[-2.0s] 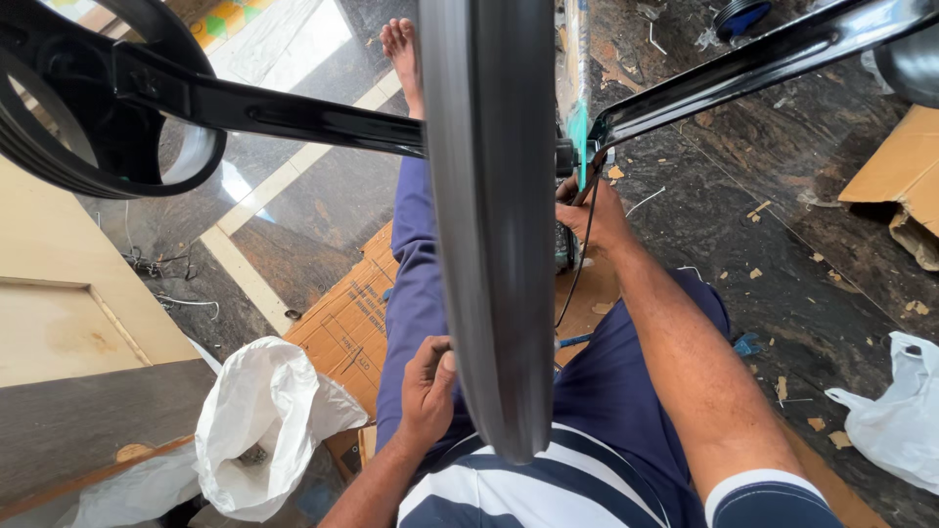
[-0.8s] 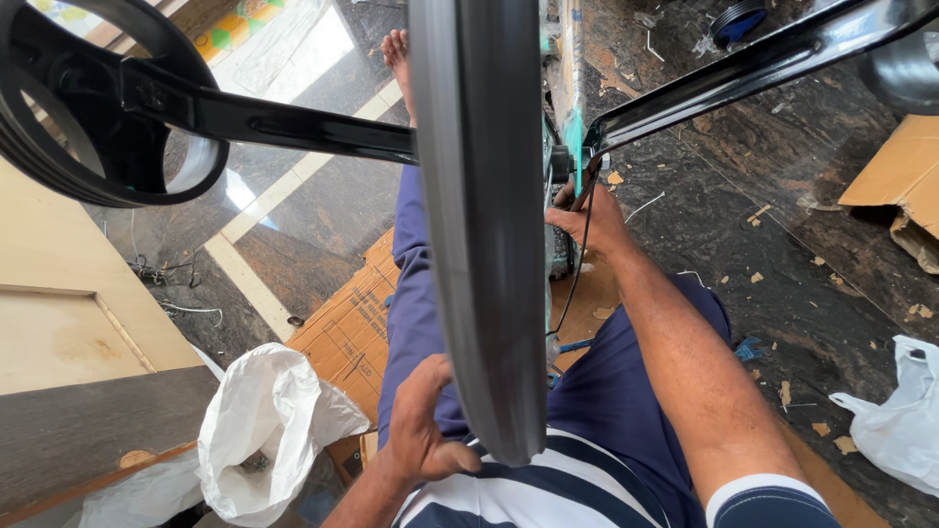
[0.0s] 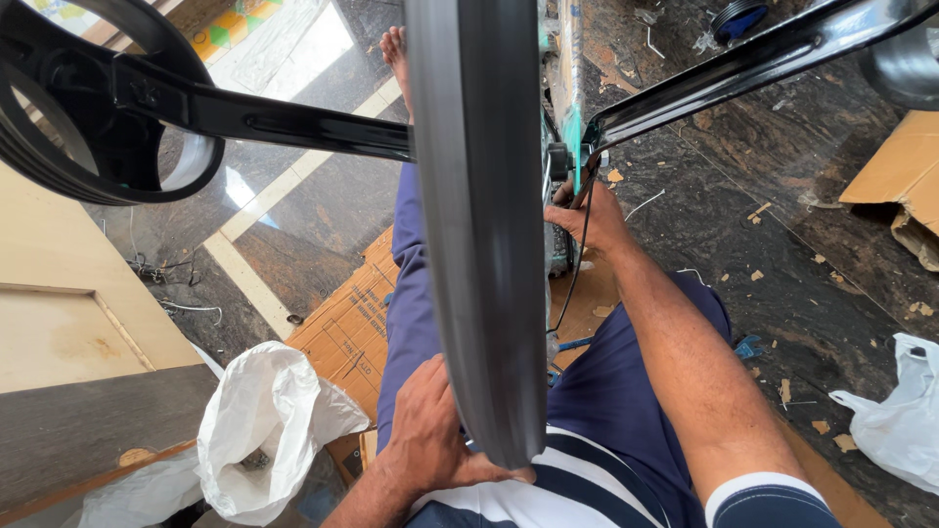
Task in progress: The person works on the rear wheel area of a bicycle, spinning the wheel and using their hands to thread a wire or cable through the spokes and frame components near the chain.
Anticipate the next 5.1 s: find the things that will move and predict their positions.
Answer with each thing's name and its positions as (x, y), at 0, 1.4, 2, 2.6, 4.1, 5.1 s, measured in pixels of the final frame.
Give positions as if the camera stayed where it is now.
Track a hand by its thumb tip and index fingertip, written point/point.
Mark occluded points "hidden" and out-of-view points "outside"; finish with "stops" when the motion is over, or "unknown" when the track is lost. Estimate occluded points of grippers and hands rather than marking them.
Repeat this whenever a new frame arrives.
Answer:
bicycle wheel with black knobby tire: (478, 208) (471, 206) (471, 207) (445, 209) (450, 221) (438, 216)
small metal spoke wrench: hidden hidden hidden (589, 274) (527, 320) (527, 315)
left hand: (535, 476)/(500, 370) (517, 419)/(508, 390) (547, 458)/(515, 394) (494, 310)/(502, 312) (499, 312)/(506, 304) (497, 308)/(501, 295)
right hand: (542, 215)/(556, 208) (536, 215)/(555, 213) (536, 215)/(553, 211) (599, 296)/(602, 274) (534, 330)/(512, 308) (527, 321)/(531, 309)

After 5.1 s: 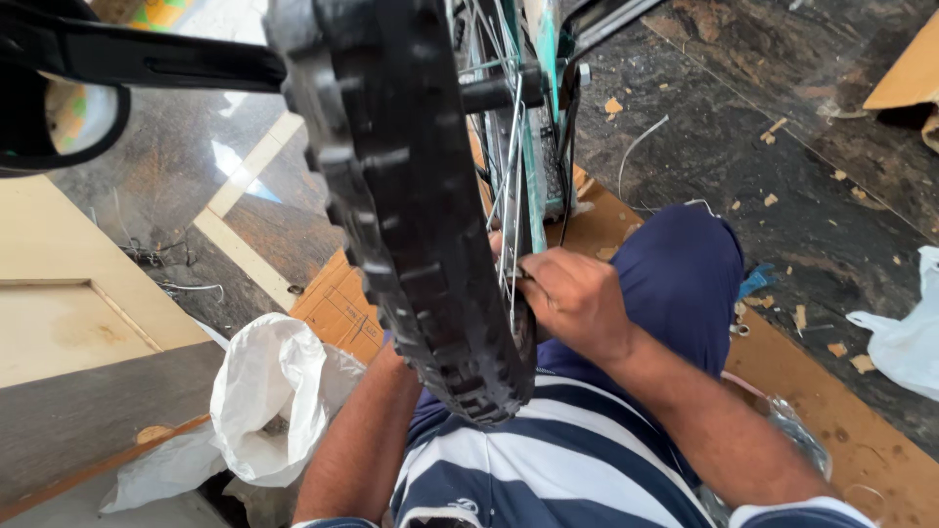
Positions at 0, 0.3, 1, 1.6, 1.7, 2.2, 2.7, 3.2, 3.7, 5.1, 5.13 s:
bicycle wheel with black knobby tire: (414, 173) (414, 176) (415, 180) (439, 173) (447, 171) (427, 167) (407, 168) (406, 173) (434, 158) (447, 163) (449, 164)
small metal spoke wrench: (521, 271) (521, 273) (519, 262) (518, 257) (518, 256) (516, 251) (528, 258) (508, 263) hidden hidden hidden
left hand: (488, 267)/(493, 252) (490, 269)/(494, 252) (487, 272)/(489, 252) (523, 280)/(524, 256) (523, 276)/(522, 252) (497, 264)/(497, 239) (491, 274)/(490, 244) (498, 280)/(498, 248) (488, 290)/(503, 250) (371, 133)/(371, 84) (367, 130)/(369, 77)
right hand: (521, 278)/(524, 264) (525, 278)/(522, 262) (529, 271)/(516, 254) (549, 285)/(537, 258) (548, 275)/(535, 242) (510, 256)/(515, 237) (536, 269)/(523, 236) (530, 284)/(516, 253) (536, 304)/(544, 288) (534, 168)/(544, 165) (534, 169)/(545, 166)

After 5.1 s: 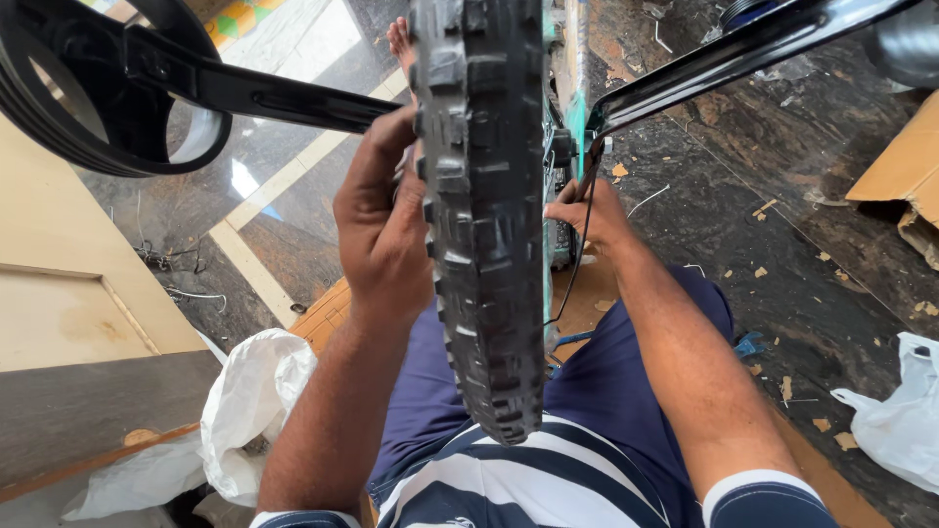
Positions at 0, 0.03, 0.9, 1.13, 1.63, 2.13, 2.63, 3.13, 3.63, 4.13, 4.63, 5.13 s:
bicycle wheel with black knobby tire: (481, 194) (484, 194) (483, 199) (483, 198) (478, 200) (482, 195) (531, 196) (530, 194) (525, 195) (515, 198) stops
left hand: (421, 161)/(428, 122) (419, 158)/(427, 117) (454, 346)/(490, 331) (447, 339)/(469, 347) (426, 306)/(454, 309) (447, 267)/(455, 210) (454, 324)/(466, 319) (455, 345)/(471, 342) (458, 382)/(473, 345) (541, 461)/(494, 341) (549, 460)/(502, 348) (530, 416)/(510, 374)
right hand: (548, 211)/(557, 210) (547, 212)/(558, 211) (547, 212)/(564, 213) (549, 209)/(565, 211) (544, 211)/(561, 213) (550, 209)/(561, 210) (559, 202)/(557, 194) (559, 192)/(559, 178) (560, 194)/(560, 176) (554, 201)/(557, 190) (552, 207)/(555, 197) (554, 210)/(564, 206)

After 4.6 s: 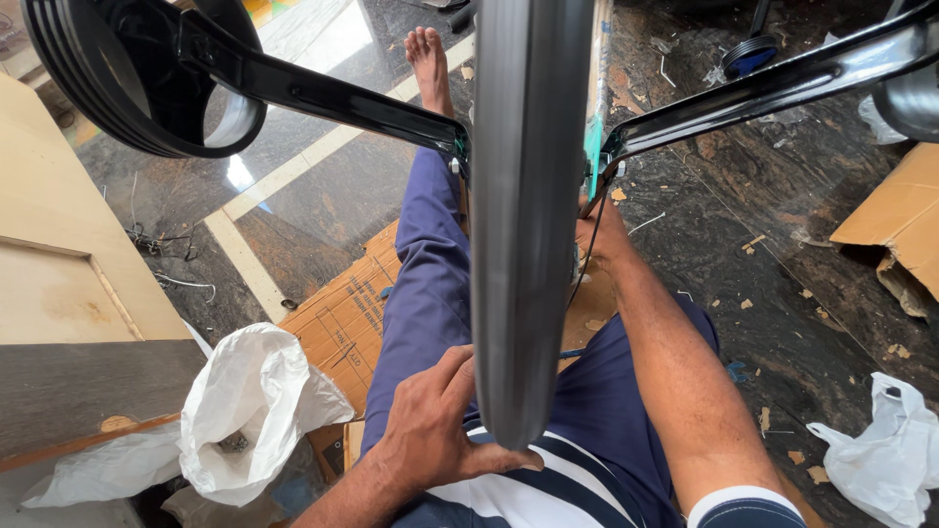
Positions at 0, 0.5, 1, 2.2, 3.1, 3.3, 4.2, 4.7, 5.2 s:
bicycle wheel with black knobby tire: (525, 211) (522, 212) (530, 213) (473, 212) (453, 200) (462, 201) (462, 211) (473, 215) (479, 218)
left hand: (540, 467)/(502, 353) (522, 423)/(507, 379) (544, 450)/(505, 355) (501, 306)/(506, 295) (510, 309)/(517, 295) (512, 313)/(519, 298) (499, 301)/(508, 283) (494, 310)/(505, 290) (497, 315)/(509, 293)
right hand: (552, 224)/(554, 215) (552, 228)/(563, 225) (552, 220)/(554, 213) (610, 428)/(614, 403) (517, 294)/(509, 277) (517, 299)/(508, 288) (520, 316)/(514, 293) (519, 326)/(525, 303) (538, 342)/(532, 322)

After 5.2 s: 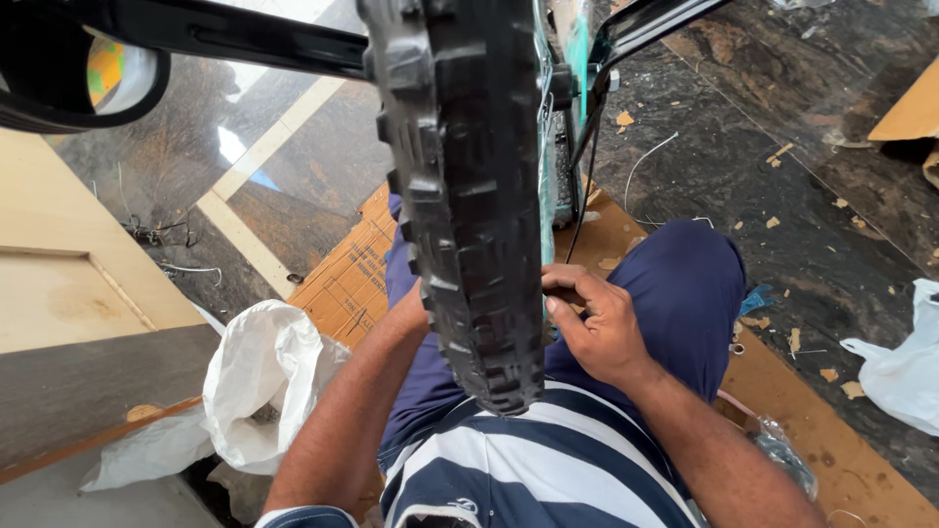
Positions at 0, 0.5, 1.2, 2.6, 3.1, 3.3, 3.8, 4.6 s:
bicycle wheel with black knobby tire: (467, 170) (438, 167) (443, 170) (429, 167) (410, 168) (398, 168) (408, 170) (446, 165)
small metal spoke wrench: hidden (532, 258) hidden hidden (501, 272) (501, 272) (509, 275) (528, 294)
left hand: (502, 272)/(512, 247) (492, 250)/(499, 221) (498, 262)/(512, 231) (467, 290)/(473, 254) (493, 303)/(499, 264) (500, 307)/(506, 268) (496, 309)/(507, 269) (518, 305)/(528, 266)
right hand: (550, 294)/(541, 274) (536, 254)/(530, 234) (541, 281)/(545, 253) (540, 376)/(535, 321) (542, 335)/(542, 286) (544, 331)/(540, 284) (546, 343)/(543, 294) (546, 366)/(545, 320)

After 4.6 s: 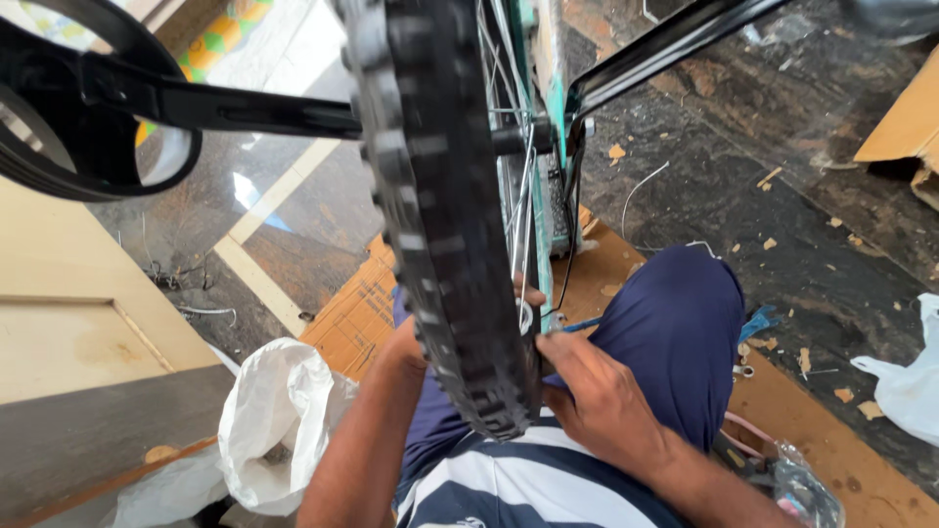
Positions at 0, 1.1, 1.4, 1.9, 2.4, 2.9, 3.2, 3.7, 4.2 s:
bicycle wheel with black knobby tire: (440, 194) (434, 173) (434, 181) (441, 186) (437, 188) (433, 193) (449, 183) (444, 178) (439, 184)
small metal spoke wrench: (524, 315) (513, 297) (515, 300) (518, 307) (525, 304) hidden hidden hidden hidden
left hand: (515, 326)/(524, 288) (476, 306)/(471, 285) (440, 369)/(417, 283) (524, 437)/(405, 283) (527, 434)/(398, 277) (448, 332)/(376, 193) (357, 285)/(423, 146) (330, 248)/(457, 174) (471, 320)/(480, 302)
right hand: (545, 386)/(542, 341) (508, 316)/(508, 278) (510, 314)/(509, 285) (508, 324)/(504, 289) (524, 318)/(527, 307) (582, 220)/(599, 201) (532, 189)/(541, 177) (528, 187)/(547, 188) (531, 186)/(550, 187)

